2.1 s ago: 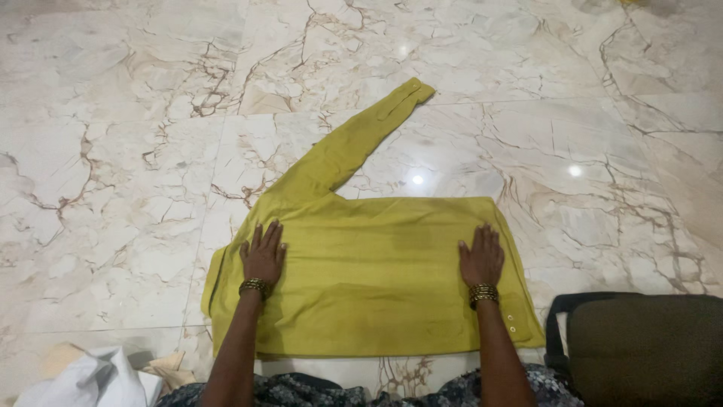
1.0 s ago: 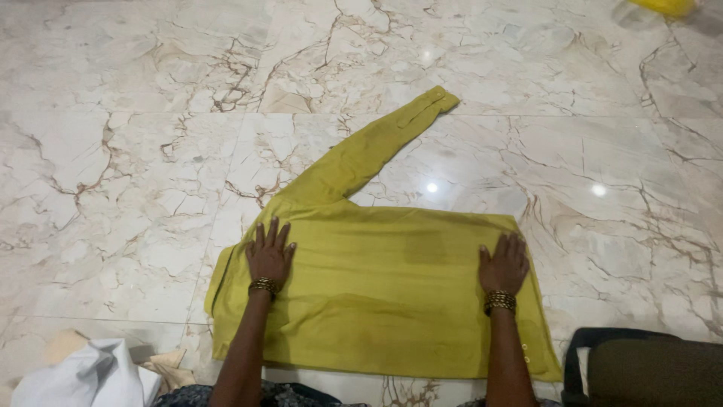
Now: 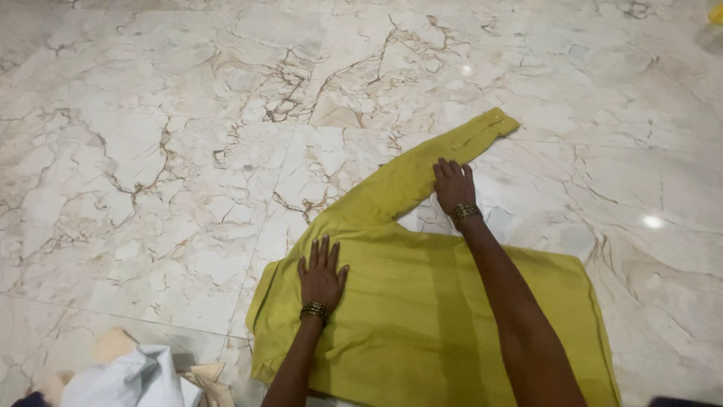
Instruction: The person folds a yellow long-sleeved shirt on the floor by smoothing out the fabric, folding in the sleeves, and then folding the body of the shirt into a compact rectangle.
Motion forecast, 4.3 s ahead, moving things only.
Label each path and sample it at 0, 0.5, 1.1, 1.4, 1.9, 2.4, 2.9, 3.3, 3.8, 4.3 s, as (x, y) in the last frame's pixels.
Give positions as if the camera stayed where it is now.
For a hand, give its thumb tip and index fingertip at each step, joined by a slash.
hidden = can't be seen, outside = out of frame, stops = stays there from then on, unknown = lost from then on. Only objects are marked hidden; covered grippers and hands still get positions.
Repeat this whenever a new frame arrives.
yellow long-sleeved shirt: (424, 311) (422, 309) (420, 327) (419, 331) (412, 330) (413, 333) (415, 330) (417, 334) stops
left hand: (346, 266)/(335, 241) (344, 267)/(331, 243) (348, 266)/(336, 241) (327, 234)/(323, 232) (335, 292)/(347, 295) (329, 288)/(329, 284) (322, 284)/(324, 281) (313, 285)/(313, 281) (313, 295)/(291, 284) (383, 304)/(375, 273)
right hand: (437, 182)/(438, 166) (427, 174)/(427, 174) (490, 241)/(504, 231) (431, 345)/(429, 339) (505, 325)/(523, 310) (566, 287)/(582, 298) (559, 290)/(589, 287) (581, 296)/(596, 276) (582, 303)/(590, 294) (459, 304)/(476, 272)

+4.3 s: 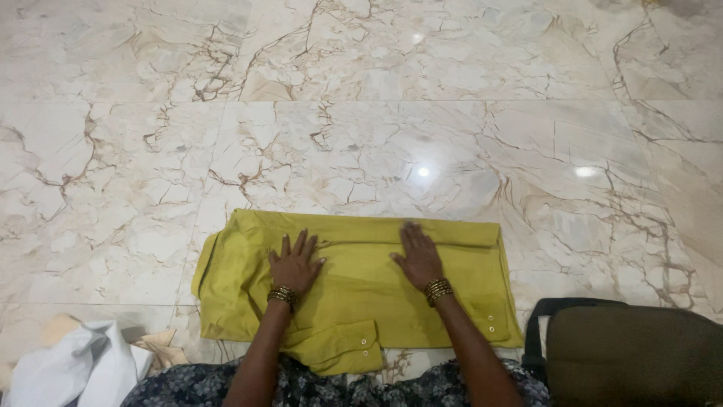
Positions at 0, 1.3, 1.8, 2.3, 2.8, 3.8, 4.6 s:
yellow long-sleeved shirt: (356, 282) (358, 289) (353, 287) (331, 323) (316, 361) (356, 284) (363, 278)
left hand: (323, 261)/(314, 235) (311, 252)/(300, 229) (239, 289)/(239, 277) (257, 325)/(255, 309) outside (265, 248)/(278, 230) (255, 222)/(247, 227)
right hand: (390, 253)/(404, 225) (405, 279)/(408, 258) (368, 329)/(369, 314) (356, 344)/(359, 336) (361, 322)/(353, 321) (483, 363)/(479, 339) (510, 221)/(517, 217)

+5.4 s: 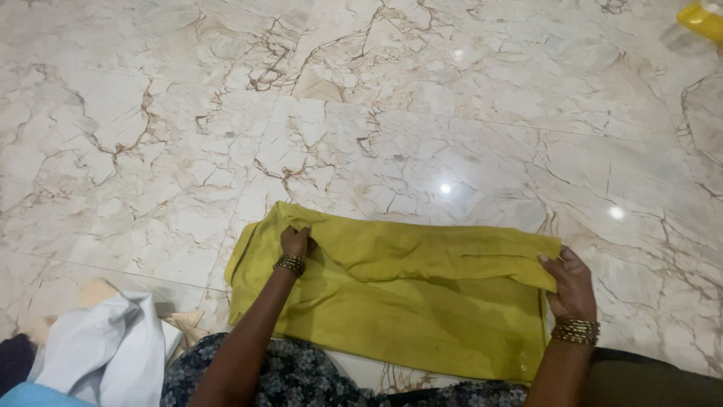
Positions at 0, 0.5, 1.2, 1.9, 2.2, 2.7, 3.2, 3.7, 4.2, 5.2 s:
left hand: (308, 223)/(303, 233) (300, 224)/(292, 232) (340, 249)/(339, 231) (313, 231)/(314, 220) (298, 224)/(300, 222) (301, 220)/(302, 219) (302, 215)/(299, 219) (302, 214)/(299, 218) (315, 207)/(308, 199) (357, 263)/(344, 223)
right hand: (540, 259)/(541, 250) (540, 276)/(546, 269) (548, 272)/(546, 256) (533, 273)/(547, 261) (537, 274)/(544, 264) (539, 273)/(542, 265) (538, 261)/(537, 255) (532, 263)/(540, 261) (529, 264)/(549, 258) (408, 264)/(433, 240)

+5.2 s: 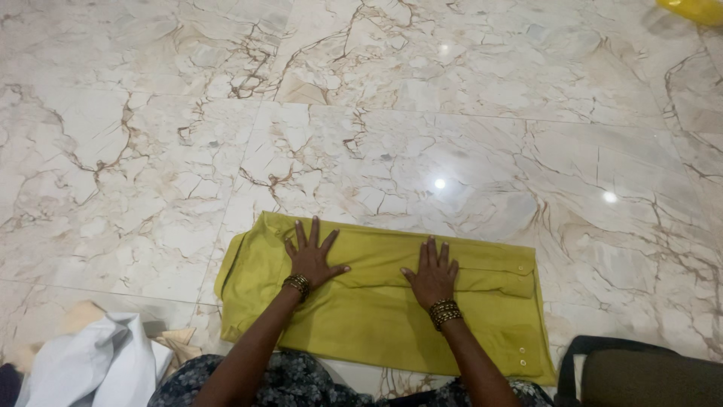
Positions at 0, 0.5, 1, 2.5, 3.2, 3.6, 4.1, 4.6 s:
left hand: (350, 271)/(335, 230) (295, 240)/(289, 231) (279, 225)/(279, 225) (357, 260)/(337, 232) (260, 225)/(247, 212) (275, 224)/(259, 225) (275, 217)/(267, 218) (286, 226)/(289, 237)
right hand: (402, 268)/(426, 242) (402, 274)/(426, 244) (402, 275)/(424, 246) (400, 274)/(422, 244) (401, 278)/(421, 246) (402, 278)/(422, 246) (403, 277)/(422, 244) (373, 293)/(351, 285)

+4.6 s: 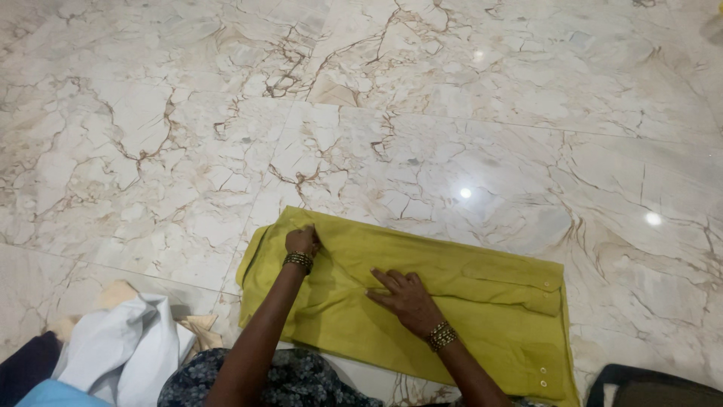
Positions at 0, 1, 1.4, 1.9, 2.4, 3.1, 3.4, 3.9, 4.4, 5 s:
yellow long-sleeved shirt: (408, 302) (408, 303) (410, 303) (403, 299) (399, 297) (402, 281) (411, 276) (413, 279) (417, 278) (419, 277)
left hand: (312, 225)/(315, 236) (299, 231)/(296, 233) (367, 248)/(350, 230) (372, 266)/(359, 228) (374, 264)/(361, 226) (374, 324)/(385, 299) (360, 313)/(383, 295) (346, 288)/(357, 272) (269, 273)/(259, 266) (284, 291)/(274, 268)
right hand: (395, 298)/(372, 288) (390, 299)/(381, 285) (400, 289)/(406, 256) (443, 263)/(465, 241) (490, 258)/(522, 240) (579, 336)/(595, 329) (537, 342)/(555, 327) (494, 334)/(517, 307) (487, 333)/(509, 301) (489, 331)/(512, 298)

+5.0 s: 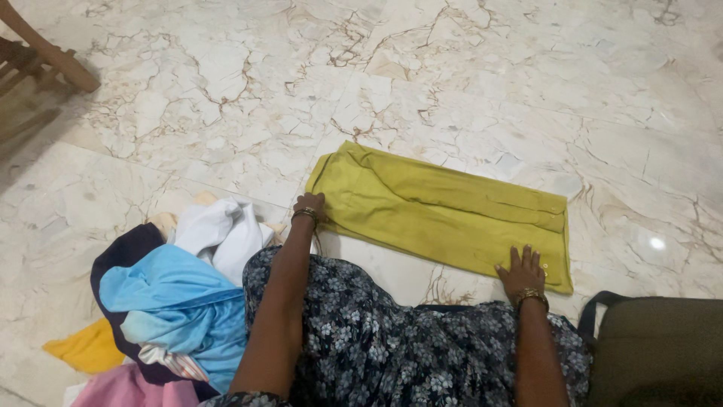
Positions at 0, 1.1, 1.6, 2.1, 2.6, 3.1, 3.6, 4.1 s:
yellow long-sleeved shirt: (441, 216) (431, 212) (415, 205) (413, 204) (399, 194) (399, 196) (406, 196) (408, 202)
left hand: (327, 220)/(319, 202) (370, 238)/(370, 216) (340, 195)/(329, 176) (389, 219)/(380, 194) (397, 206)/(379, 187) (403, 229)/(385, 206) (406, 233)/(385, 211) (406, 243)/(387, 222)
right hand: (492, 262)/(513, 240) (486, 261)/(509, 240) (457, 254)/(478, 238) (465, 233)/(485, 216) (405, 237)/(432, 233) (423, 240)/(432, 218) (430, 242)/(437, 219) (434, 261)/(441, 240)

